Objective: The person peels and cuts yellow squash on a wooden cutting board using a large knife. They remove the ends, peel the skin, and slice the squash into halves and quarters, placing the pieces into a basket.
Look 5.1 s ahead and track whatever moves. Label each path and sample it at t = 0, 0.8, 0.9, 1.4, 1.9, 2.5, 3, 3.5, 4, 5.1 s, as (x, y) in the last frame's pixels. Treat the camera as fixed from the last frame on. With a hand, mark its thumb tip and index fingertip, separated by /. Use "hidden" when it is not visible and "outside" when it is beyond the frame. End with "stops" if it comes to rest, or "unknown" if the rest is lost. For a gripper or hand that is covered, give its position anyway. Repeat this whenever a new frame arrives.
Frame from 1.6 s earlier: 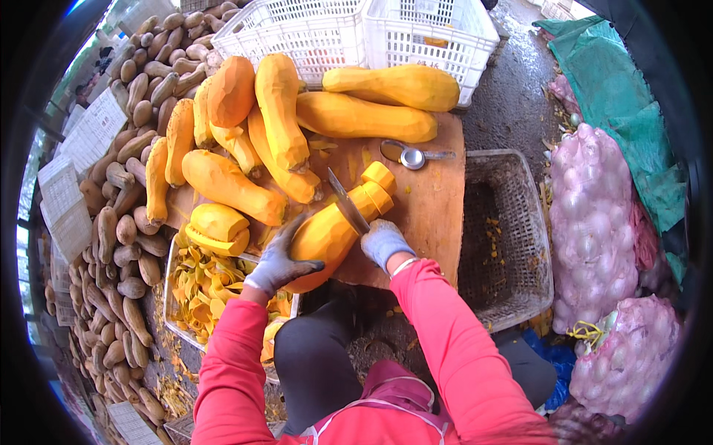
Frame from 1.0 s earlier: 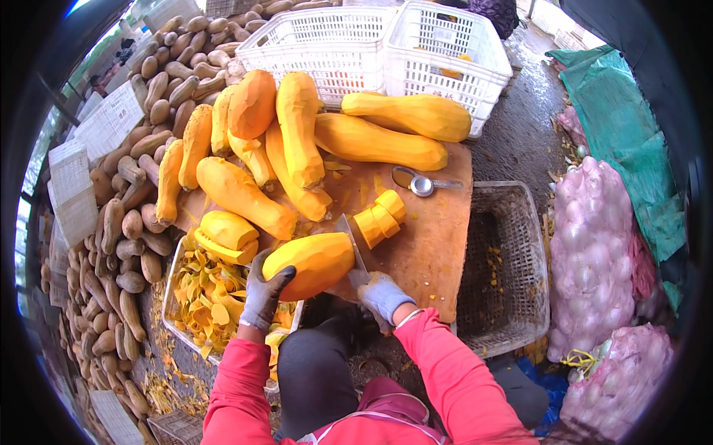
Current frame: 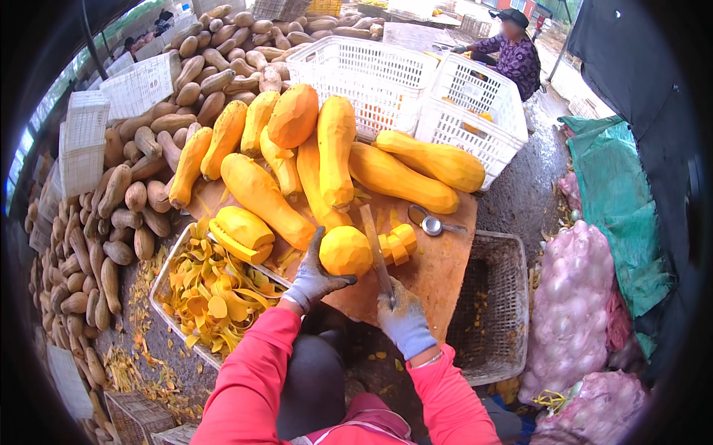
large steel cleaver: (377, 251) (364, 266) (360, 255) (365, 245) (364, 240) (369, 262) (366, 257) (368, 268) (370, 276) (391, 273)
peeled squash with a thick oval body: (344, 253) (355, 254) (355, 255) (360, 253) (361, 251) (359, 265) stops
left hand: (354, 281)/(323, 230) (363, 284)/(334, 232) (362, 284)/(340, 228) (368, 282)/(342, 229) (371, 278)/(343, 228) (347, 212)/(343, 225) (349, 220)/(343, 227) (345, 231)/(346, 240) (346, 241)/(348, 250) (388, 296)/(333, 263)
right hand: (382, 297)/(384, 280) (379, 305)/(382, 289) (382, 305)/(386, 293) (391, 291)/(393, 291) (389, 281)/(395, 279) (393, 298)/(396, 294) (385, 293)/(386, 292) (389, 300)/(391, 301) (383, 301)/(381, 301) (390, 306)/(385, 289)

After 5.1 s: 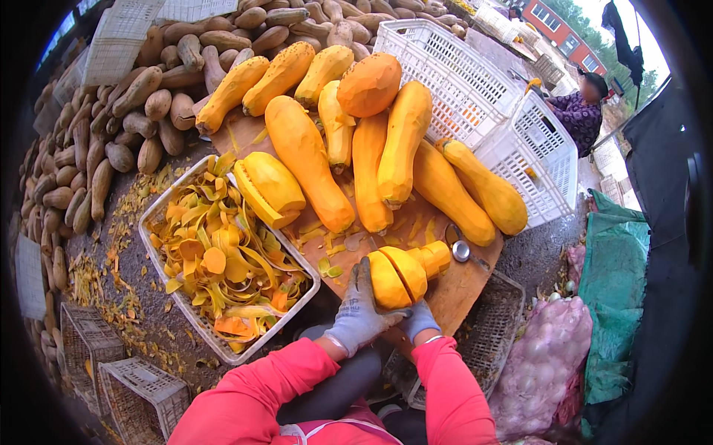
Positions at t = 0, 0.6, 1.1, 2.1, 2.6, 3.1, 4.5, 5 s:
large steel cleaver: (401, 279) (434, 345) (426, 219) (397, 258) (398, 270) (417, 248) (461, 328) (458, 307)
peeled squash with a thick oval body: (397, 277) (396, 269) (397, 261) (393, 274) (394, 258) (367, 265) (371, 284) (371, 284)
left hand: (408, 311)/(363, 258) (408, 288)/(363, 246) (402, 282)/(376, 232) (407, 292)/(385, 253) (409, 296)/(398, 265) (352, 268)/(328, 237) (400, 284)/(445, 258) (428, 274)/(449, 240)
right hand: (389, 311)/(389, 292) (449, 376)/(447, 364) (435, 260)/(438, 243) (434, 290)/(428, 270) (447, 294)/(437, 275) (422, 289)/(425, 273) (441, 359)/(440, 350) (435, 329)/(433, 323)

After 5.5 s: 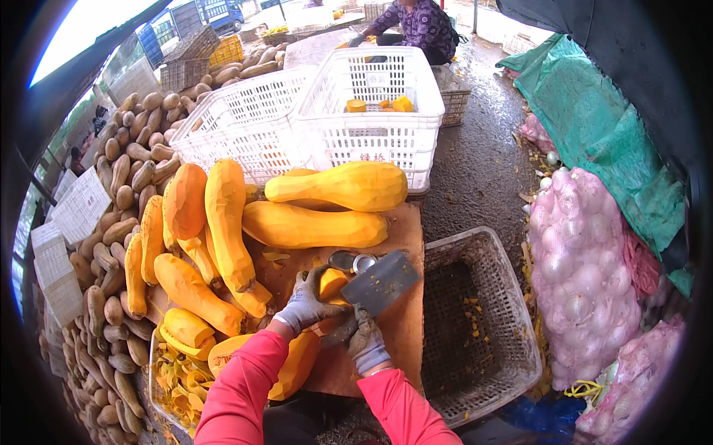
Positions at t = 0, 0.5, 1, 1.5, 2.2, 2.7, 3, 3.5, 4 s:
large steel cleaver: (380, 285) (428, 164) (467, 204) (452, 278) (444, 348) (417, 386) (421, 377) (354, 379) (341, 379)
bunch of thick squash slices: (333, 287) (374, 176) (380, 102) (380, 102) hidden hidden hidden hidden hidden
long peeled yellow squash: (342, 186) (342, 186) (347, 188) (356, 204) (353, 328) (377, 313) (382, 311) (379, 320) (379, 320)
left hand: (345, 312)/(323, 266) (377, 185)/(346, 143) (310, 208)/(309, 168) (337, 237)/(332, 219) (373, 366)/(369, 355) (364, 356)/(348, 338) (360, 357)/(343, 333) (332, 383)/(318, 365) (332, 373)/(328, 356)
right hand: (361, 306)/(350, 300) (380, 203)/(388, 178) (436, 270)/(445, 252) (431, 310)/(421, 307) (434, 390)/(427, 387) (437, 418)/(434, 403) (432, 410)/(432, 397) (379, 412)/(380, 397) (361, 415)/(367, 395)

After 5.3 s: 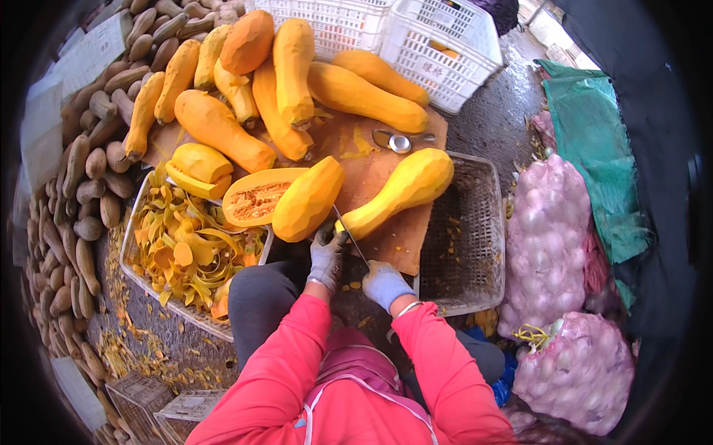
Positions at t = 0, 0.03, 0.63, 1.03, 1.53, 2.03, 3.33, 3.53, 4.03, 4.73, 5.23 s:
large steel cleaver: (351, 237) (350, 235) (322, 240) (326, 244) (370, 255) (376, 238) (366, 223) (379, 238) (446, 241) (451, 288) (389, 357)
thin round squash end: hidden hidden hidden hidden (323, 246) (241, 218) hidden hidden hidden hidden hidden
round squash chunk: hidden hidden hidden hidden hidden hidden (366, 233) (355, 232) (402, 290) (416, 326) (413, 313)
left hand: (345, 231)/(337, 223) (345, 230)/(337, 223) (322, 229)/(321, 218) (315, 238)/(320, 230) (328, 246)/(321, 229) (235, 227)/(230, 201) (375, 248)/(354, 221) (372, 246)/(349, 221) (403, 323)/(395, 261) (409, 318)/(422, 313) (402, 313)/(424, 316)
right hand: (365, 274)/(367, 268) (365, 273)/(367, 268) (340, 273)/(337, 272) (353, 276)/(351, 268) (374, 282)/(374, 264) (385, 277)/(388, 261) (382, 253)/(383, 251) (387, 260)/(386, 248) (417, 281)/(415, 272) (440, 339)/(455, 319) (431, 365)/(430, 350)

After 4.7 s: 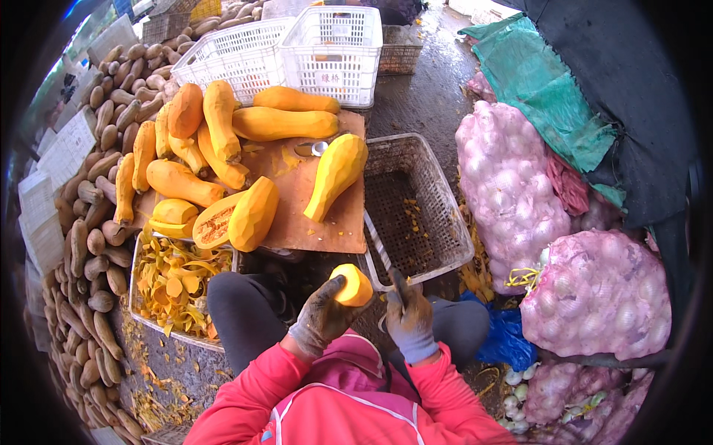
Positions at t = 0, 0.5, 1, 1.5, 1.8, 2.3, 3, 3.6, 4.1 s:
large steel cleaver: (379, 245) (329, 318) (197, 354) (177, 352) (182, 301) (181, 360) (186, 290) (369, 266) (354, 232)
round squash chunk: (351, 286) (342, 273) (187, 304) (176, 319) (175, 338) (176, 328) (185, 324) (253, 117) hidden
left hand: (338, 278)/(355, 273) (329, 275)/(356, 274) (179, 319)/(193, 302) (188, 344)/(184, 325) (170, 344)/(170, 322) (179, 340)/(172, 323) (197, 333)/(177, 315) (240, 116)/(250, 113) (327, 237)/(337, 228)
right hand: (388, 296)/(395, 273) (382, 323)/(367, 303) (229, 326)/(209, 317) (206, 331)/(180, 325) (214, 303)/(194, 292) (206, 336)/(180, 333) (226, 300)/(207, 287) (372, 302)/(371, 297) (353, 286)/(350, 297)

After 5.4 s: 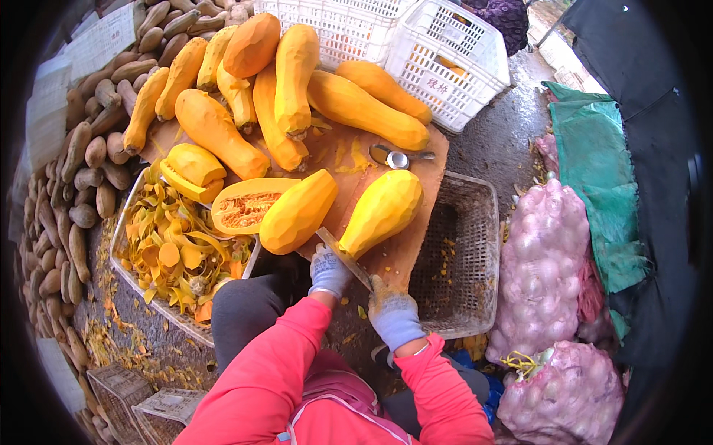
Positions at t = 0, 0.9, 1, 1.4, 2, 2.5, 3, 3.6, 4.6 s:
large steel cleaver: (345, 259) (346, 247) (343, 247) (401, 277) (372, 231) (355, 233) (344, 222) (355, 225) (437, 292)
round squash chunk: hidden (349, 255) (343, 253) (332, 192) (514, 190) stops
round squash chunk: hidden hidden hidden hidden hidden hidden hidden (358, 240) (395, 241)
left hand: (353, 266)/(331, 247) (355, 269)/(336, 247) (355, 266)/(334, 245) (373, 205)/(372, 203) (349, 263)/(319, 234) (362, 253)/(341, 227) (363, 248)/(337, 226) (363, 255)/(341, 227) (405, 222)/(404, 216)
right hand: (372, 296)/(376, 282) (370, 278)/(372, 276) (366, 278)/(369, 273) (391, 317)/(392, 307) (393, 271)/(395, 257) (382, 267)/(382, 266) (370, 256)/(371, 257) (374, 259)/(376, 258) (413, 331)/(411, 329)

